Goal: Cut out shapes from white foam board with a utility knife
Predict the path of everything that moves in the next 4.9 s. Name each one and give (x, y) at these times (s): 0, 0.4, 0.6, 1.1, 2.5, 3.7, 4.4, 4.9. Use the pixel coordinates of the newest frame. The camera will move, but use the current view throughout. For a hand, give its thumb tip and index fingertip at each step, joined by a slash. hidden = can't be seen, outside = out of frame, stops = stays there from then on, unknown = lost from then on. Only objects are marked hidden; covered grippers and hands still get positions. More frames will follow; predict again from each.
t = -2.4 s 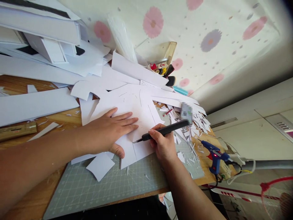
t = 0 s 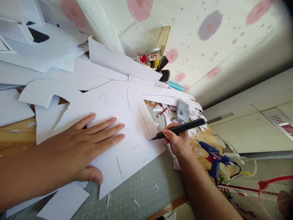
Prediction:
black utility knife: (179, 129) (184, 127) (187, 129) (202, 134) (157, 148) (163, 140) (210, 143) (179, 183)
left hand: (103, 181)/(126, 137) (110, 181)/(124, 139) (108, 177)/(123, 138) (107, 178)/(123, 136) (108, 178)/(125, 137) (106, 185)/(124, 139) (100, 182)/(123, 137) (107, 178)/(124, 138)
right hand: (162, 130)/(164, 133) (168, 127)/(170, 130) (169, 128)/(171, 131) (182, 130)/(187, 135) (138, 144)/(137, 149) (145, 139)/(144, 143) (189, 135)/(188, 132) (152, 166)/(156, 156)

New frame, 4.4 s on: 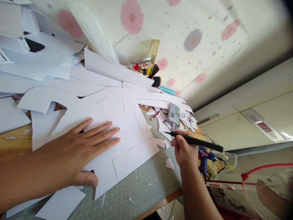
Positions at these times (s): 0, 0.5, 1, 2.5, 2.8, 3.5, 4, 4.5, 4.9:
black utility knife: (195, 141) (168, 177) (154, 183) outside (171, 182) (175, 169) (209, 180) (189, 167) (205, 176)
large white foam board cutout: (105, 125) (105, 125) (105, 125) (105, 125) (105, 125) (119, 127) (136, 114) (133, 98) (131, 92)
rectangular white foam offcut: hidden hidden hidden hidden hidden hidden hidden (138, 155) (146, 156)
left hand: (96, 185)/(118, 140) (103, 180)/(119, 141) (101, 181)/(119, 141) (97, 175)/(117, 141) (84, 167)/(118, 145) (91, 163)/(120, 145) (92, 154)/(139, 155) (85, 157)/(130, 170) (80, 154)/(121, 161)
right hand: (177, 135)/(177, 133) (144, 165)/(148, 155) (130, 170)/(133, 165) (138, 209)/(141, 205) (160, 160)/(164, 145) (168, 152)/(172, 144) (193, 151)/(196, 140) (173, 148)/(178, 137) (181, 151)/(188, 140)

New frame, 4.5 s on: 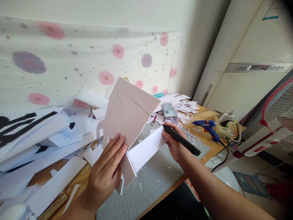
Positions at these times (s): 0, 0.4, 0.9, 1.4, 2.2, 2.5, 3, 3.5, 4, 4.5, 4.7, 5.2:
black utility knife: (180, 139) (188, 139) (186, 137) (134, 134) (130, 138) (129, 137) (131, 139) (131, 140) (130, 144) (130, 144) (135, 143) (193, 118)
large white foam board cutout: (125, 121) (121, 119) (114, 120) (110, 122) (111, 122) (111, 123) (111, 123) (112, 121) (111, 122) (108, 123) (109, 122) (131, 127)
rectangular white foam offcut: (146, 150) (151, 147) (148, 156) stops
left hand: (116, 158)/(127, 147) (113, 157)/(123, 146) (109, 158)/(110, 145) (106, 160)/(101, 145) (103, 159)/(99, 144) (102, 158)/(98, 144) (105, 158)/(100, 145) (106, 157)/(103, 145) (106, 158)/(102, 144) (106, 159)/(101, 145) (105, 160)/(102, 145) (123, 169)/(138, 160)
right hand: (163, 134)/(166, 125) (166, 133)/(170, 124) (172, 133)/(163, 123) (130, 132)/(126, 137) (129, 132)/(131, 143) (130, 133)/(129, 140) (129, 134)/(133, 148) (134, 136)/(129, 141) (132, 147)/(126, 140) (130, 152)/(128, 138) (133, 152)/(131, 138) (183, 109)/(173, 111)

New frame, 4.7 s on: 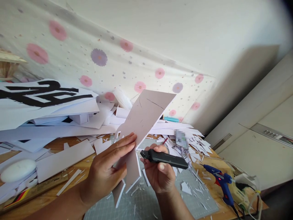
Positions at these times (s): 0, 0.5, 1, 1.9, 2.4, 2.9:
black utility knife: (164, 158) (221, 162) (215, 179) (199, 180) (195, 179) (193, 174)
large white foam board cutout: (137, 125) (154, 139) (161, 145) (164, 136) (163, 131) (160, 138)
left hand: (125, 158)/(136, 144) (137, 177)/(154, 176) (129, 161)/(143, 145) (148, 150)/(140, 148) (134, 144)/(133, 140) (141, 176)/(138, 161)
right hand: (161, 166)/(159, 151) (212, 148)/(197, 143) (195, 163)/(194, 154) (179, 161)/(181, 155) (176, 161)/(176, 154) (179, 156)/(180, 155)

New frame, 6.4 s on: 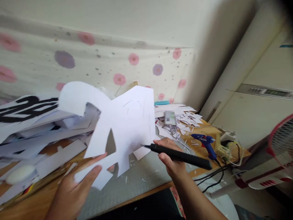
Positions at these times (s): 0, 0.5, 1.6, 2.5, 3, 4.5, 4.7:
black utility knife: (179, 156) (156, 165) (151, 187) (151, 189) (188, 149) (148, 135) (150, 134)
large white foam board cutout: (124, 125) (125, 124) (127, 124) (130, 123) (119, 130) (121, 146) (123, 146)
left hand: (99, 166)/(102, 157) (111, 168)/(113, 161) (112, 172)/(116, 165) (113, 174)/(116, 165) (95, 169)/(100, 165) unknown
right hand: (155, 157)/(154, 145) (135, 157)/(138, 154) (133, 176)/(129, 169) (136, 178)/(127, 169) (169, 148)/(171, 147) (150, 144)/(148, 141) (155, 140)/(153, 138)

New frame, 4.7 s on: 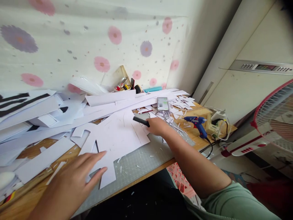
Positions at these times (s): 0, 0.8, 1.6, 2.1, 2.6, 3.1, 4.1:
black utility knife: (143, 122) (153, 145) (158, 139) (150, 151) (147, 154) (168, 121) (148, 131)
right hand: (148, 127)/(146, 126) (157, 144)/(148, 139) (158, 142)/(159, 139) (149, 159)/(152, 152) (155, 155)/(154, 154) (153, 122)/(155, 121) (138, 130)/(138, 128)

